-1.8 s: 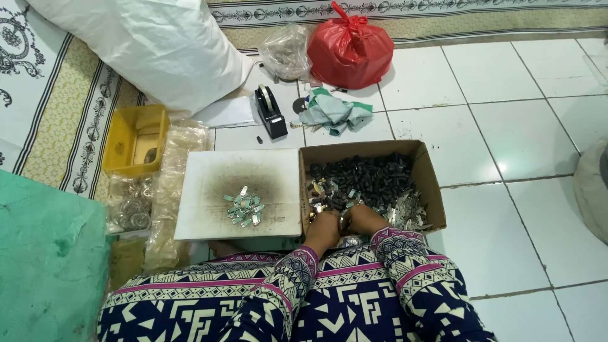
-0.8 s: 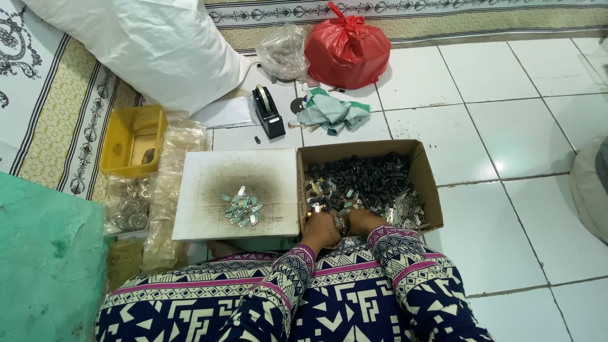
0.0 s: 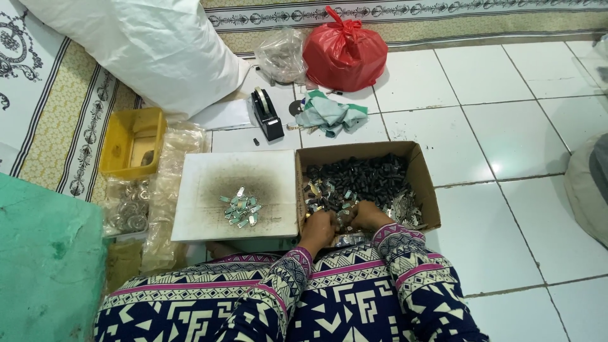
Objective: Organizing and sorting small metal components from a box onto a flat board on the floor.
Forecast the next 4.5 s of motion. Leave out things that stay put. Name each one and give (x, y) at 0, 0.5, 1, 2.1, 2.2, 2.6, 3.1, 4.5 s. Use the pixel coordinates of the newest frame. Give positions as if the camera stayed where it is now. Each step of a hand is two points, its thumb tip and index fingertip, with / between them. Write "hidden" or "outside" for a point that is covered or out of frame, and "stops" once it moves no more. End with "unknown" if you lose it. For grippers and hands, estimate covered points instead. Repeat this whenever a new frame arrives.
handful of small metal plates: (342, 219) (341, 211) (339, 212) (331, 205) (321, 201) (254, 199) (242, 204) hidden
left hand: (333, 226)/(334, 226) (337, 213)/(336, 208) (332, 204)/(336, 202) (329, 209)/(321, 199) (318, 207)/(312, 196) (248, 203)/(244, 192) (222, 194)/(222, 183) (330, 228)/(334, 221)
right hand: (355, 228)/(351, 224) (348, 210)/(346, 201) (349, 212)/(343, 205) (334, 208)/(338, 196) (324, 206)/(328, 193) (256, 201)/(261, 186) (268, 189)/(259, 180) (349, 230)/(350, 219)

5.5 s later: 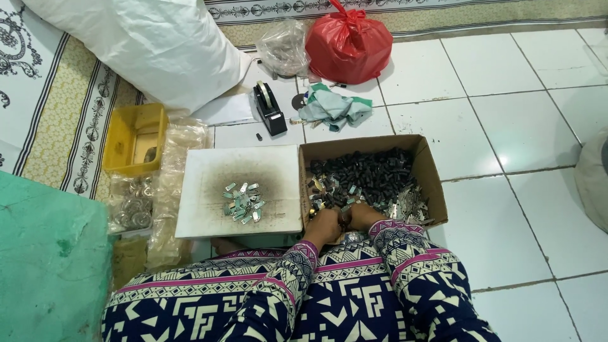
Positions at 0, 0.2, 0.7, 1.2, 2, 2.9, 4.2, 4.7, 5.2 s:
handful of small metal plates: hidden hidden hidden hidden (344, 218) (347, 214) (329, 190) (264, 196) (238, 186)
left hand: (335, 228)/(338, 226) (336, 226)/(339, 226) (337, 216)/(338, 214) (337, 218)/(337, 216) (340, 226)/(335, 219) (341, 214)/(344, 212) (323, 192)/(319, 190) (259, 204)/(256, 197) (230, 193)/(229, 183)
right hand: (345, 229)/(348, 225) (346, 229)/(347, 226) (347, 223)/(346, 217) (353, 209)/(353, 196) (342, 228)/(360, 221) (349, 216)/(348, 207) (334, 196)/(336, 181) (270, 191)/(270, 183) (241, 176)/(241, 170)

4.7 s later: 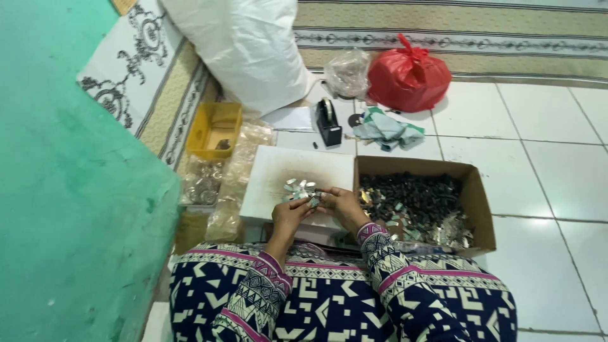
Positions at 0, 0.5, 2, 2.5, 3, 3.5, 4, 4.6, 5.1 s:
handful of small metal plates: (314, 199) (293, 185) hidden hidden hidden hidden hidden hidden hidden
left hand: (311, 204)/(308, 199) (286, 190)/(285, 182) (385, 226)/(390, 212) (377, 219)/(376, 212) (380, 224)/(377, 219) (381, 229)/(379, 221) (380, 228)/(383, 220) (382, 232)/(384, 221) (379, 233)/(380, 227)
right hand: (321, 195)/(320, 189) (299, 176)/(298, 172) (406, 220)/(398, 209) (395, 204)/(391, 204) (399, 223)/(396, 218) (397, 226)/(394, 219) (394, 222)/(391, 217) (395, 224)/(391, 218) (389, 229)/(392, 225)

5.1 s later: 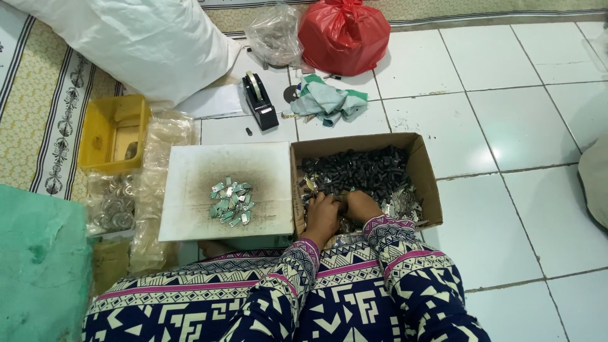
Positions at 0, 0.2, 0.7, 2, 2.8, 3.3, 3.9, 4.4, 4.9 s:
handful of small metal plates: hidden (342, 205) (343, 205) (235, 191) hidden hidden hidden hidden hidden
left hand: (336, 216)/(337, 210) (338, 216)/(338, 210) (339, 210)/(338, 206) (221, 191)/(221, 184) (340, 214)/(341, 209) (338, 220)/(342, 211) (342, 220)/(341, 217) (349, 231)/(343, 215) (351, 231)/(343, 219)
right hand: (345, 211)/(349, 207) (346, 211)/(350, 208) (348, 209)/(346, 204) (247, 192)/(242, 182) (365, 210)/(361, 202) (348, 210)/(354, 207) (365, 212)/(362, 210) (372, 212)/(372, 213) (354, 227)/(358, 217)

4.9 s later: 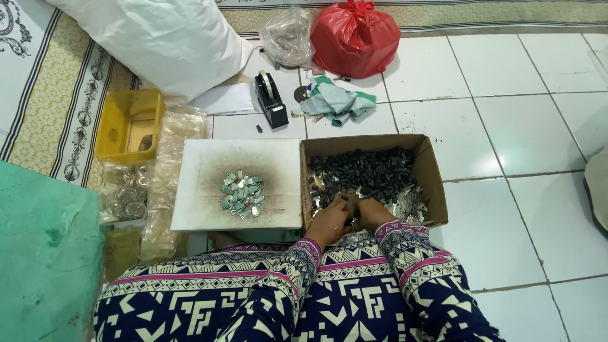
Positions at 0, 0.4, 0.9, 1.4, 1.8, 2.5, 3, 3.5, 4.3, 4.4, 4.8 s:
handful of small metal plates: hidden (350, 214) (350, 206) (351, 202) (348, 200) (294, 193) (242, 178) hidden hidden hidden hidden
left hand: (352, 230)/(344, 218) (348, 225)/(345, 216) (346, 209)/(346, 204) (346, 195)/(344, 193) (350, 200)/(339, 189) (293, 195)/(285, 181) (237, 186)/(232, 173) (242, 185)/(243, 173) (343, 223)/(349, 214) (345, 226)/(348, 214) (343, 216)/(345, 212)
right hand: (355, 226)/(359, 216) (351, 225)/(354, 217) (355, 206)/(352, 202) (354, 200)/(352, 195) (354, 200)/(350, 191) (297, 195)/(299, 181) (246, 185)/(244, 171) (321, 174)/(317, 163) (368, 204)/(368, 206) (367, 204)/(369, 207) (367, 185)/(368, 178)

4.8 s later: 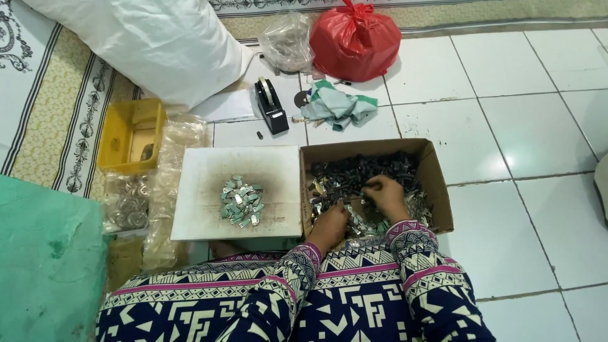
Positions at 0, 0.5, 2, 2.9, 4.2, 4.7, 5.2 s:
handful of small metal plates: hidden hidden (352, 211) (352, 203) (266, 193) (244, 185) hidden
left hand: (343, 224)/(345, 219) (346, 229)/(345, 220) (347, 205)/(348, 200) (347, 200)/(346, 193) (250, 189)/(258, 186) (234, 187)/(238, 176) (268, 191)/(270, 182)
right hand: (367, 192)/(368, 184) (351, 232)/(355, 216) (357, 209)/(357, 203) (355, 195)/(355, 190) (267, 192)/(271, 180) (254, 187)/(246, 175) (366, 191)/(363, 180)

